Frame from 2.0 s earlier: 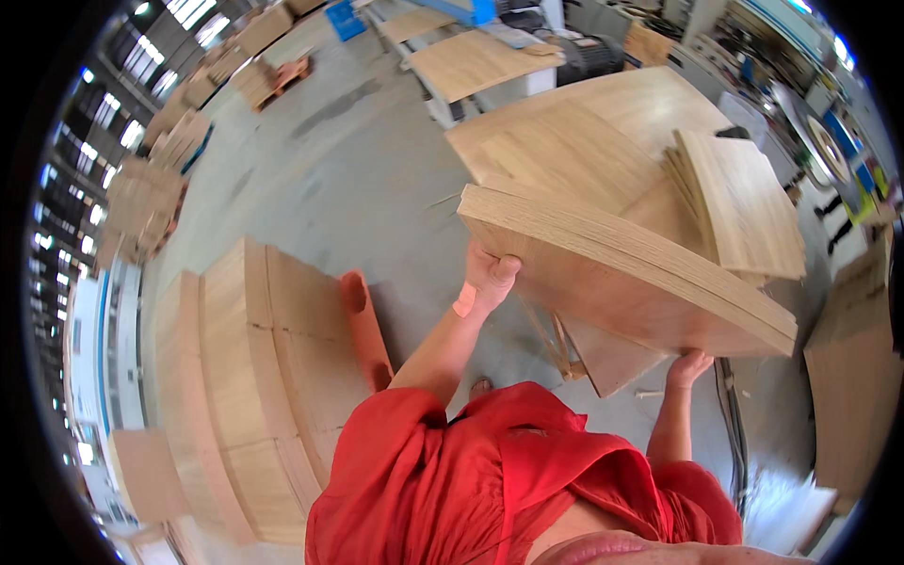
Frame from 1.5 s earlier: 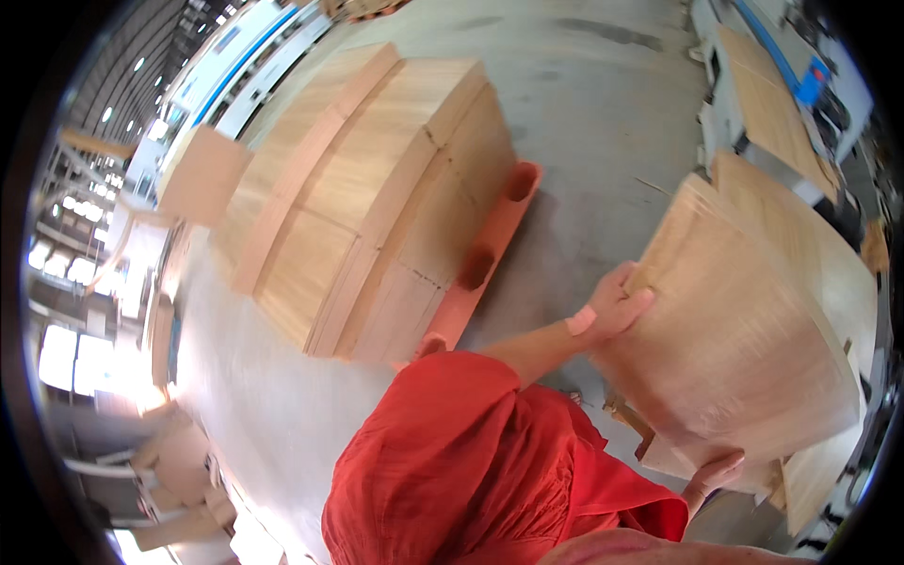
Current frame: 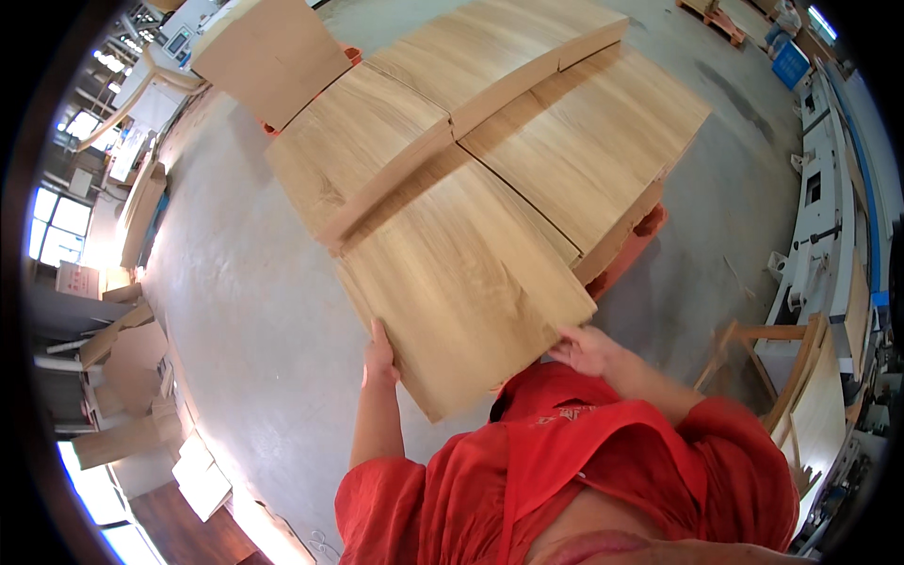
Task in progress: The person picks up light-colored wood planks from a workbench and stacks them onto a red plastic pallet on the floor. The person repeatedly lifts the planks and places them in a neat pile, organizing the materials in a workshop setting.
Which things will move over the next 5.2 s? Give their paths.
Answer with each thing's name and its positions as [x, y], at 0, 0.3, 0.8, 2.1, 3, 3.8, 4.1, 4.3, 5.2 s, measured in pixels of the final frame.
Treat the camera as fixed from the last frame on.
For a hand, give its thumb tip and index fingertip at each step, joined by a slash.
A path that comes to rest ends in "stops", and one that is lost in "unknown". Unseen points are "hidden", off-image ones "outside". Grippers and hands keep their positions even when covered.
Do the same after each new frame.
stack of light wood panels: [459, 290] [455, 255] [559, 294] [559, 294] [559, 294] [559, 294] hidden hidden hidden
light wood panel: hidden hidden [828, 430] [786, 457] [729, 487] [552, 344] [468, 320] [454, 300] [450, 253]
left hand: [377, 319]/[391, 330] [380, 285]/[390, 290] [444, 257]/[428, 234] [744, 412]/[730, 401] [700, 449]/[689, 434] [463, 391]/[460, 383] [410, 382]/[409, 383] [403, 366]/[403, 366] [396, 330]/[381, 322]
right hand: [558, 328]/[551, 319] [514, 284]/[510, 286] [719, 346]/[727, 342] [725, 506]/[729, 512] [665, 544]/[651, 544] [639, 323]/[641, 312] [576, 361]/[577, 314] [576, 346]/[573, 303] [544, 264]/[551, 227]

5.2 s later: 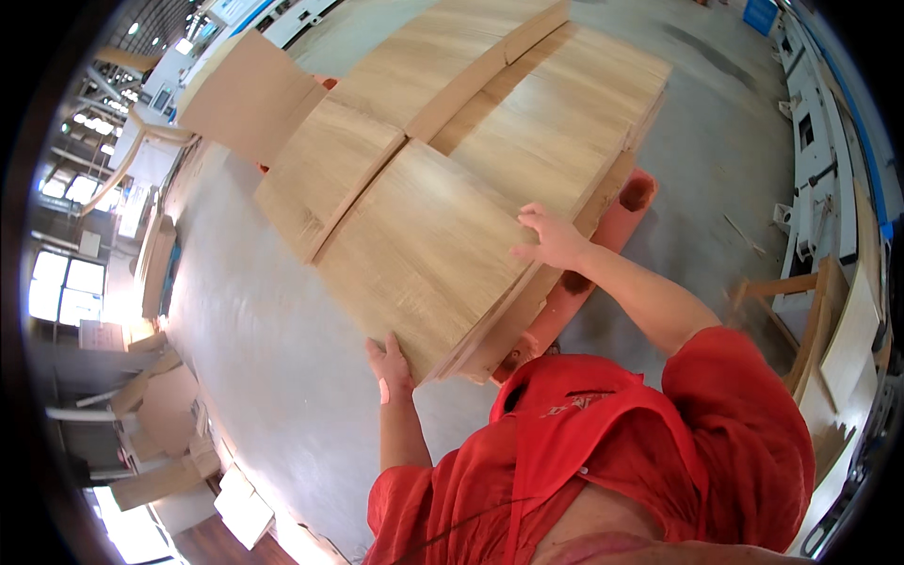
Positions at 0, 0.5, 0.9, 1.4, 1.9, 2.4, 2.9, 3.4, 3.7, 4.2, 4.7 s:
light wood panel: [424, 254] [437, 255] [439, 257] [404, 242] [404, 242] [404, 242] [404, 242] [404, 242] hidden hidden hidden
light wood panel: [842, 376] [842, 376] [842, 376] [842, 376] [845, 365] [823, 385] [770, 366] [527, 353] [428, 291] [414, 260] [420, 265]
left hand: [390, 333]/[379, 328] [395, 326]/[384, 319] [392, 348]/[405, 343] [381, 344]/[394, 342] [573, 315]/[554, 295] [780, 380]/[765, 384] [722, 368]/[706, 368] [459, 406]/[467, 397] [421, 357]/[424, 352] [427, 334]/[396, 324] [418, 338]/[399, 315]
right hand: [515, 250]/[521, 214] [484, 202]/[487, 169] [494, 202]/[498, 195] [680, 260]/[691, 245] [795, 380]/[813, 376] [761, 429]/[778, 420] [754, 457]/[747, 453] [658, 347]/[651, 339] [530, 305]/[534, 299] [488, 290]/[508, 273] [486, 321]/[498, 310]

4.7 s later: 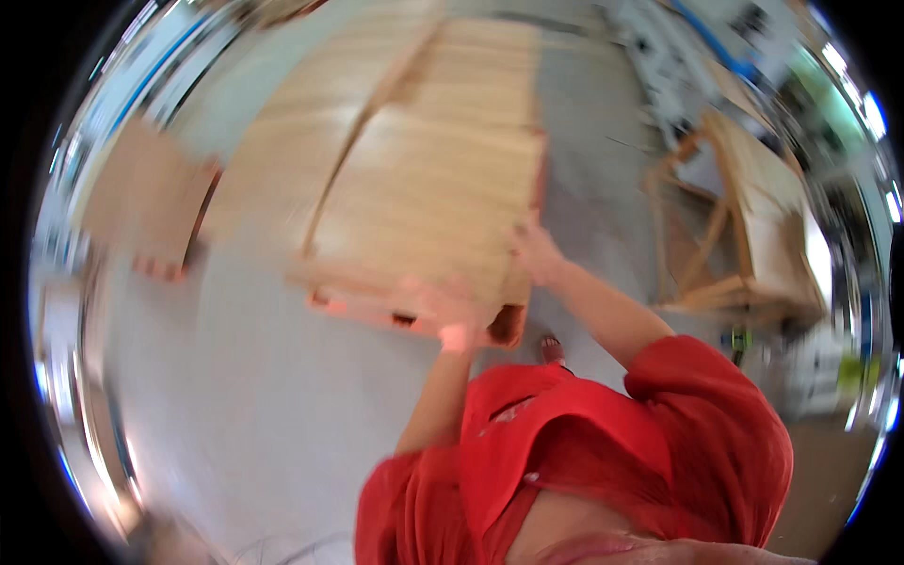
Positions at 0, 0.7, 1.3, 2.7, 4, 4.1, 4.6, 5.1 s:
light wood panel: [431, 205] [431, 176] [431, 176] [431, 176] hidden hidden hidden hidden
light wood panel: [755, 108] [755, 108] [757, 162] [727, 195] [423, 205] [423, 205] [404, 176] [438, 202]
left hand: [457, 277]/[424, 270] [447, 275]/[425, 256] [448, 281]/[430, 258] [477, 263]/[455, 241] [397, 426]/[392, 423] [354, 373]/[339, 367] [334, 255]/[327, 224] [241, 155]/[250, 169]
right hand: [508, 232]/[508, 226] [728, 197]/[744, 192] [732, 185]/[736, 184] [737, 242]/[727, 237] [519, 218]/[517, 212] [521, 226]/[517, 222] [520, 230]/[525, 225] [568, 195]/[540, 208]

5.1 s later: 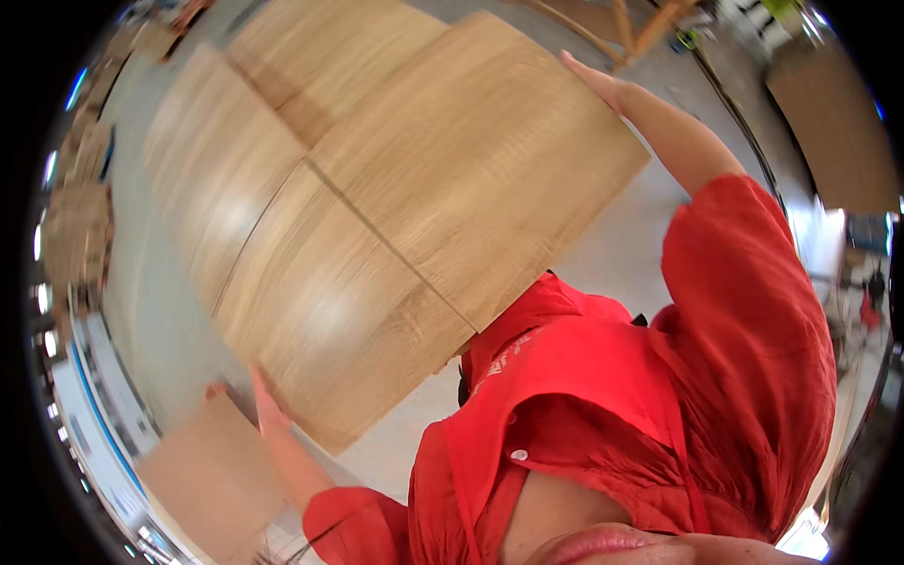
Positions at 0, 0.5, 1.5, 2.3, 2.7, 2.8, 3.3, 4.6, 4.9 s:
light wood panel: [477, 169] [473, 178] [478, 149] [479, 167] [476, 155] [475, 151] [481, 159] [448, 134] [448, 134]
left hand: [247, 375]/[264, 368] [256, 377]/[272, 373] [259, 339]/[265, 341] [182, 315]/[183, 309] [390, 32]/[375, 61] [411, 28]/[395, 61] [401, 42]/[390, 73] [314, 427]/[322, 391] [314, 434]/[316, 401]
right hand: [560, 57]/[538, 88] [559, 60]/[530, 79] [570, 79]/[549, 101] [654, 153]/[624, 152] [593, 230]/[552, 248] [583, 221]/[547, 247] [599, 266]/[578, 270] [382, 225]/[350, 200] [360, 262]/[332, 238]

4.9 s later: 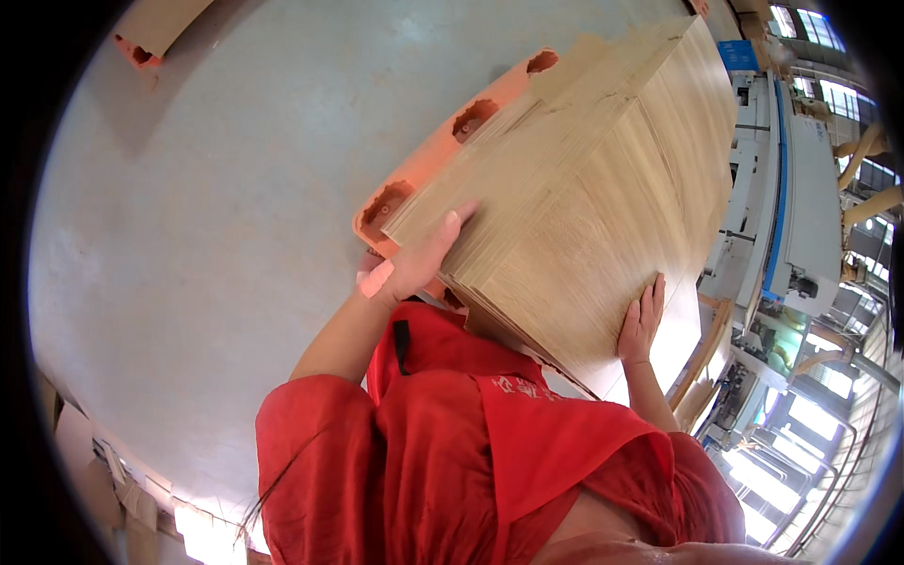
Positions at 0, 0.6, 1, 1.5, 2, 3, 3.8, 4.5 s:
left hand: [455, 215]/[472, 201] [535, 142]/[530, 138] [513, 137]/[515, 145] [597, 126]/[583, 97] [591, 122]/[583, 87] [652, 406]/[661, 396] [668, 377]/[666, 368] [678, 302]/[673, 296]
right hand: [635, 304]/[650, 280] [632, 307]/[648, 284] [632, 310]/[649, 284] [621, 317]/[637, 296] [612, 308]/[628, 291] [599, 462]/[602, 457] [687, 399]/[687, 394] [740, 304]/[733, 303]

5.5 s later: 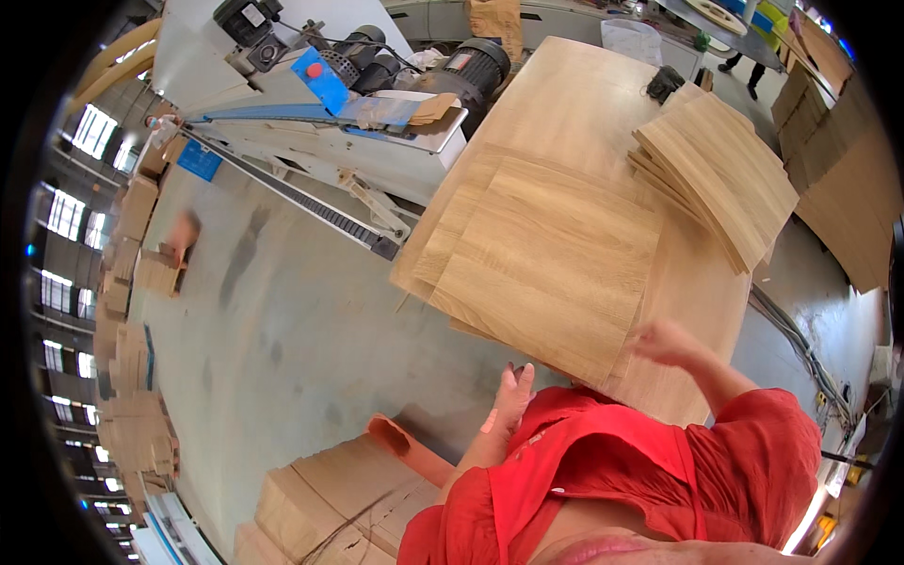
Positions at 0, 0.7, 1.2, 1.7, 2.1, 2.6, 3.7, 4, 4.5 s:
light wood panel: [548, 268] [530, 304] [547, 331] hidden hidden hidden hidden hidden hidden
stack of light wood panels: [523, 254] [529, 290] [546, 326] [579, 279] [645, 324] [612, 314] [392, 546] outside outside
left hand: [527, 367]/[512, 365] [476, 342]/[488, 347] [457, 363]/[458, 366] [452, 368]/[443, 335] [467, 356]/[447, 315] [486, 353]/[475, 327] outside/[440, 564] outside outside
right hand: [624, 332]/[628, 321] [602, 284]/[617, 256] [608, 316]/[617, 303] [695, 318]/[700, 278] [733, 329]/[721, 291] [702, 330]/[695, 307] [391, 462]/[403, 451] [364, 515]/[380, 505] [360, 520]/[375, 510]

